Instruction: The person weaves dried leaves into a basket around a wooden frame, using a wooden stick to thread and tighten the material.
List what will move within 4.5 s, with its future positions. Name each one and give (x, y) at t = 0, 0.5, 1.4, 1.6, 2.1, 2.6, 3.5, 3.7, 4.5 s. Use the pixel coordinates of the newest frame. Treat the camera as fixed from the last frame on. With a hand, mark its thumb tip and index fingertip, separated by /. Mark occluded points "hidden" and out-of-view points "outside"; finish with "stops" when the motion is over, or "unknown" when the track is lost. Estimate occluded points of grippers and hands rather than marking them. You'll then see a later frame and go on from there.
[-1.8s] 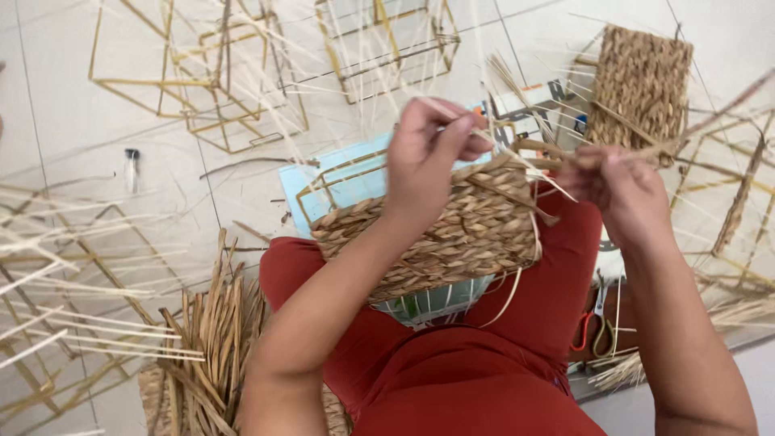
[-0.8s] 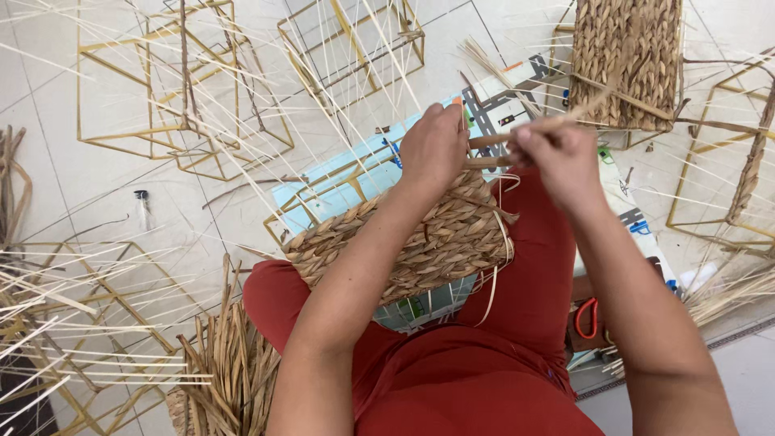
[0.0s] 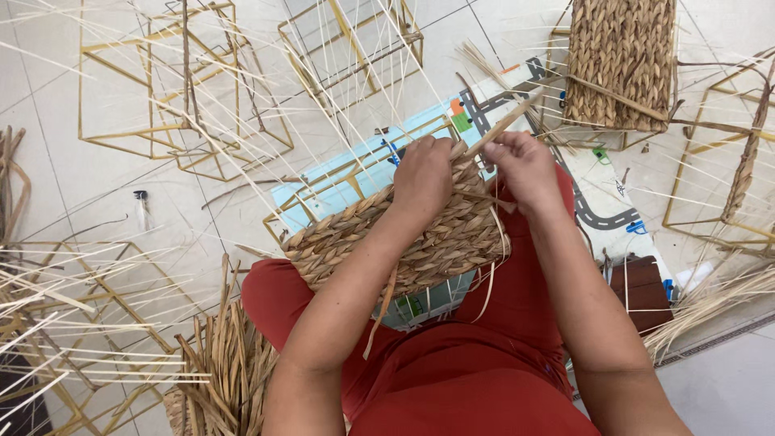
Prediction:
woven basket on a yellow frame: (395, 230) (398, 212) (406, 205) (405, 200) (406, 197) (410, 199) (405, 208) (404, 207) (408, 212)
dried leaf strip with dark tip: (390, 288) (381, 271) (407, 255) (422, 248) (461, 231) (476, 209) (478, 245) (485, 243) (370, 169)
tan dried leaf strip: (506, 121) (541, 64) (476, 127) (481, 137) (462, 141) (396, 186) (385, 275) (388, 302) (447, 172)
left hand: (442, 160)/(449, 149) (458, 157)/(470, 144) (469, 123)/(468, 119) (479, 152)/(479, 151) (475, 149)/(471, 133) (430, 169)/(437, 161) (494, 159)/(489, 155) (480, 163)/(497, 139) (438, 148)/(444, 143)
right hand: (484, 149)/(487, 141) (490, 136)/(498, 135) (495, 119)/(502, 93) (489, 110)/(498, 112) (465, 125)/(476, 103) (511, 147)/(494, 133) (494, 129)/(492, 123) (480, 135)/(475, 128) (465, 149)/(461, 126)

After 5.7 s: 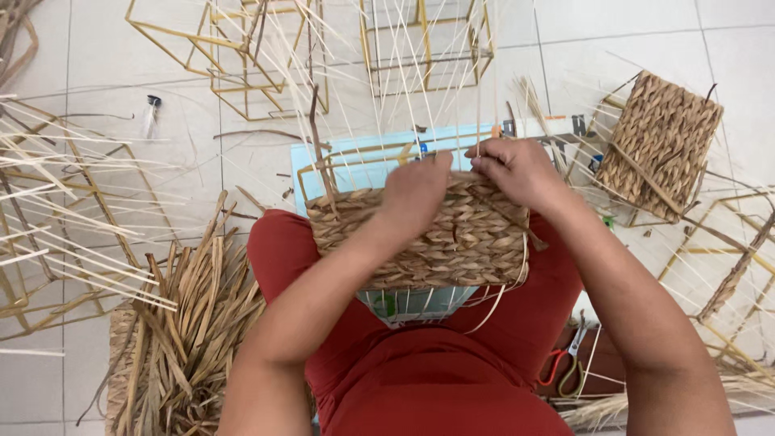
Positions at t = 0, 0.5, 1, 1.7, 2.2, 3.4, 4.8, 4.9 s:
dried leaf strip with dark tip: (333, 182) (385, 123) (339, 205) (375, 151) (386, 124) (388, 140) (370, 186) (369, 191)
tan dried leaf strip: (463, 177) (450, 171) (450, 184) (439, 179) (432, 191) (422, 226) (351, 277) (343, 287)
left hand: (442, 179)/(442, 169) (448, 160)/(450, 142) (455, 194)/(443, 168) (431, 182)/(431, 175) (436, 176)/(449, 186) (381, 273)/(387, 253) (331, 197)/(283, 178) (343, 189)/(297, 167)
right hand: (473, 163)/(470, 153) (465, 163)/(473, 156) (465, 176)/(457, 166) (444, 168)/(449, 162) (449, 168)/(452, 160) (435, 169)/(443, 169) (447, 137)/(445, 126) (452, 134)/(451, 122)

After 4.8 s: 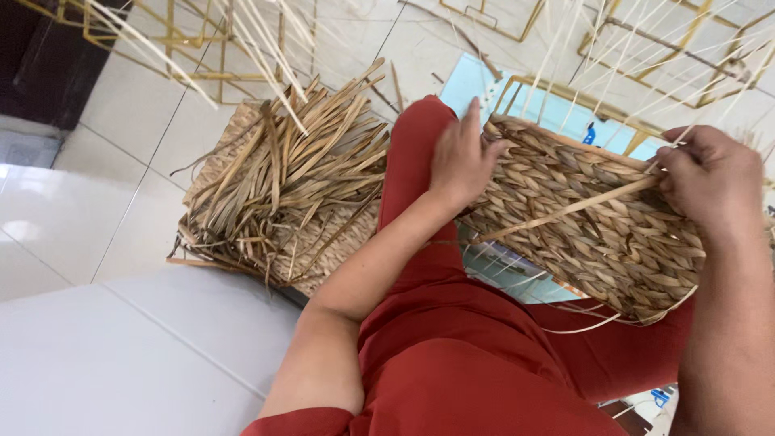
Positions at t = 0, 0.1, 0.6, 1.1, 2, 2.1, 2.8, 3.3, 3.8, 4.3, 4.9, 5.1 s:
woven basket on a yellow frame: (593, 206) (598, 205) (612, 179) (595, 204) (575, 195) (578, 192) (601, 195) (601, 195) (601, 195) (600, 220) (578, 213) (580, 215)
dried leaf strip with dark tip: (581, 145) (587, 148) (550, 199) (566, 186) (578, 161) (578, 161) (578, 161) (578, 161) (578, 161) hidden hidden hidden
tan dried leaf strip: (569, 208) (574, 210) (587, 216) (587, 222) (583, 205) (588, 201) (609, 211) (609, 211) (609, 211) (609, 211) (650, 208) (649, 208)
long pale dried leaf strip: hidden hidden hidden hidden hidden hidden (343, 171) (409, 158) (554, 200) (449, 173) (439, 174) (440, 169)
left hand: (497, 139)/(470, 94) (517, 137)/(489, 92) (482, 157)/(471, 119) (507, 142)/(491, 97) (352, 183)/(352, 181) (344, 190)/(348, 179) (348, 184)/(350, 181) (404, 168)/(410, 163) (401, 171)/(398, 146) (603, 205)/(612, 194) (606, 194)/(613, 188) (586, 222)/(594, 203)
right hand: (661, 150)/(663, 140) (676, 150)/(681, 138) (619, 208)/(619, 201) (635, 190)/(637, 180) (659, 177)/(672, 160) (666, 188)/(674, 177) (623, 239)/(620, 228) (561, 230)/(558, 215) (741, 242)/(746, 251) (663, 208)/(669, 198) (629, 199)/(635, 194) (630, 186)/(635, 188)

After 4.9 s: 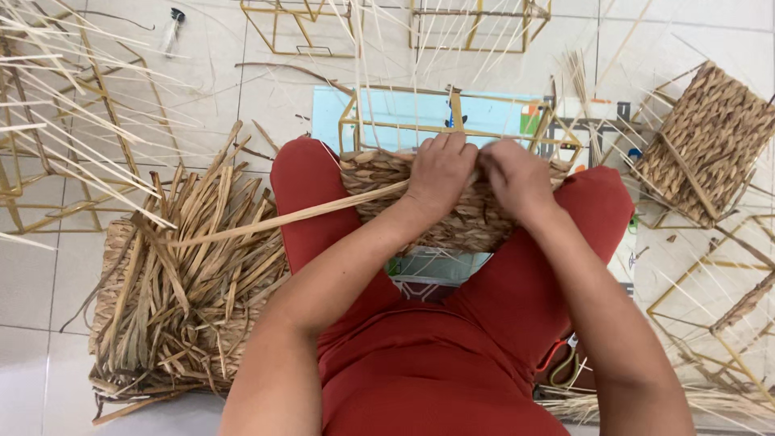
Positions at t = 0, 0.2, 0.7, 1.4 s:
dried leaf strip with dark tip: hidden hidden (447, 164) (389, 117)
long pale dried leaf strip: (315, 211) (311, 208) (292, 215) (292, 242)
left hand: (466, 164)/(468, 156) (458, 197)/(456, 178) (433, 164)/(435, 160) (450, 158)/(450, 152)
right hand: (484, 161)/(486, 156) (480, 149)/(486, 149) (473, 158)/(482, 153) (458, 159)/(463, 151)

